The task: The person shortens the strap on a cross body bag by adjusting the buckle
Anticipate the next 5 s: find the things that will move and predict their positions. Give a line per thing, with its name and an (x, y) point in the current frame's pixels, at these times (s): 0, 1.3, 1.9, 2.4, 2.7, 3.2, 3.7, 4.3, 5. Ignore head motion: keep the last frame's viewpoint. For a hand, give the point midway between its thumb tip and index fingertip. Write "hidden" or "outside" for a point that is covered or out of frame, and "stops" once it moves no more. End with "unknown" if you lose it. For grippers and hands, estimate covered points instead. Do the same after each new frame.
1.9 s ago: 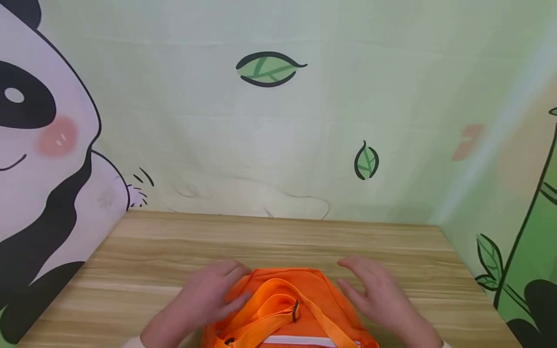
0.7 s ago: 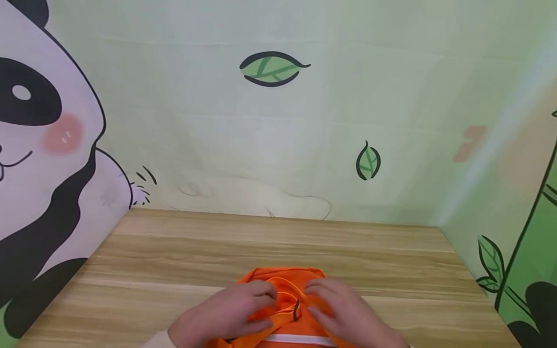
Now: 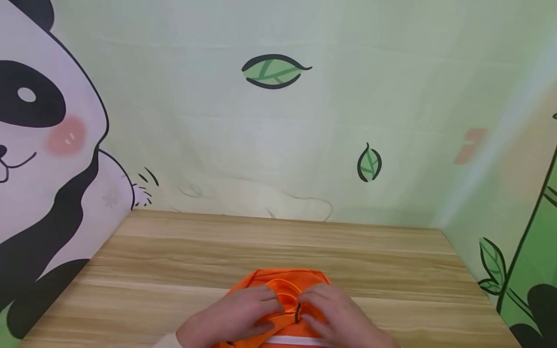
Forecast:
left hand: (277, 309) (278, 297) (278, 292) (287, 294) (289, 295) (286, 291) (286, 281) (288, 282) (284, 275)
right hand: (294, 298) (292, 295) (294, 296) (291, 294) (291, 291) (295, 284) (297, 282) (293, 284) (290, 282)

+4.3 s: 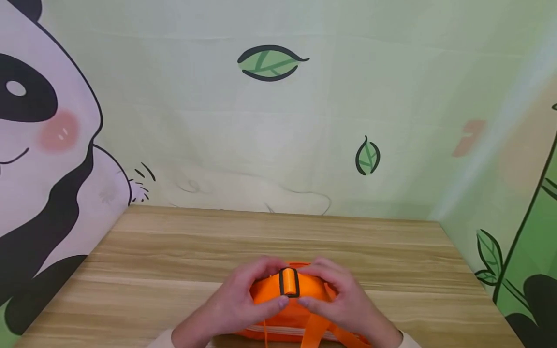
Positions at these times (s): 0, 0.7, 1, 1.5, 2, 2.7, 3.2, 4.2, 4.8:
left hand: (286, 276) (283, 269) (278, 267) (283, 270) (273, 262) (275, 267) (282, 274) (277, 271) (281, 284)

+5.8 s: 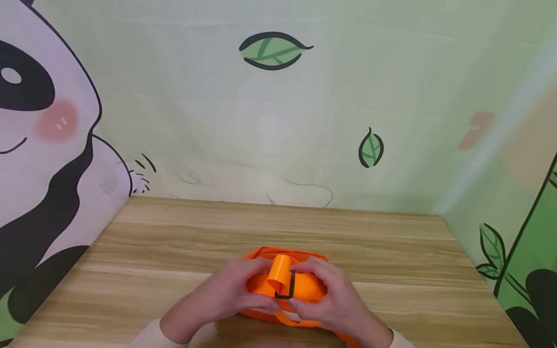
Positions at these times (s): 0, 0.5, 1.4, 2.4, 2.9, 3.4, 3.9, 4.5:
left hand: (278, 282) (266, 280) (221, 280) (275, 273) (272, 271) (279, 272) (266, 263) (274, 269)
right hand: (285, 278) (291, 276) (296, 273) (287, 274) (288, 276) (281, 278) (290, 273) (278, 276)

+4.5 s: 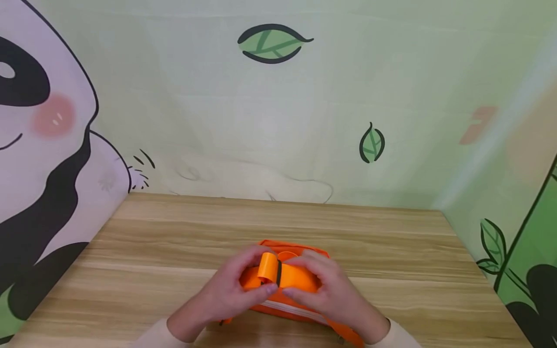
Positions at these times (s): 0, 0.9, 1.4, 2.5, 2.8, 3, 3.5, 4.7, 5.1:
left hand: (274, 266) (266, 261) (273, 270) (272, 273) (272, 280) (271, 277) (272, 276) (262, 277) (228, 269)
right hand: (279, 272) (286, 270) (277, 275) (280, 274) (278, 276) (277, 276) (273, 276) (279, 276) (295, 270)

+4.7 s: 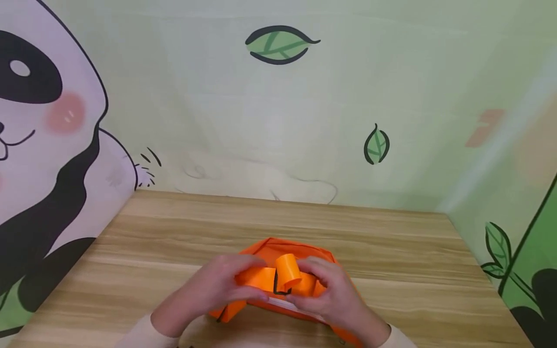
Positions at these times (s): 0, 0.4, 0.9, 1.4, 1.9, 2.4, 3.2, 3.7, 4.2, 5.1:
left hand: (266, 275) (233, 267) (238, 267) (281, 271) (271, 271) (273, 266) (273, 263) (277, 263) (267, 259) (271, 266)
right hand: (283, 274) (298, 269) (294, 268) (285, 270) (291, 272) (290, 270) (285, 269) (280, 269) (289, 268) (286, 271)

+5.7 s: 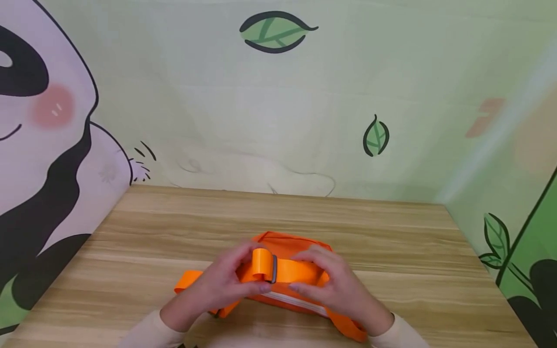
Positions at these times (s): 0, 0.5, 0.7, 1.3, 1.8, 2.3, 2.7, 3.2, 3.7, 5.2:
left hand: (268, 265) (272, 272) (275, 273) (273, 276) (266, 269) (236, 265) (262, 264) (277, 262) (270, 258) (268, 252)

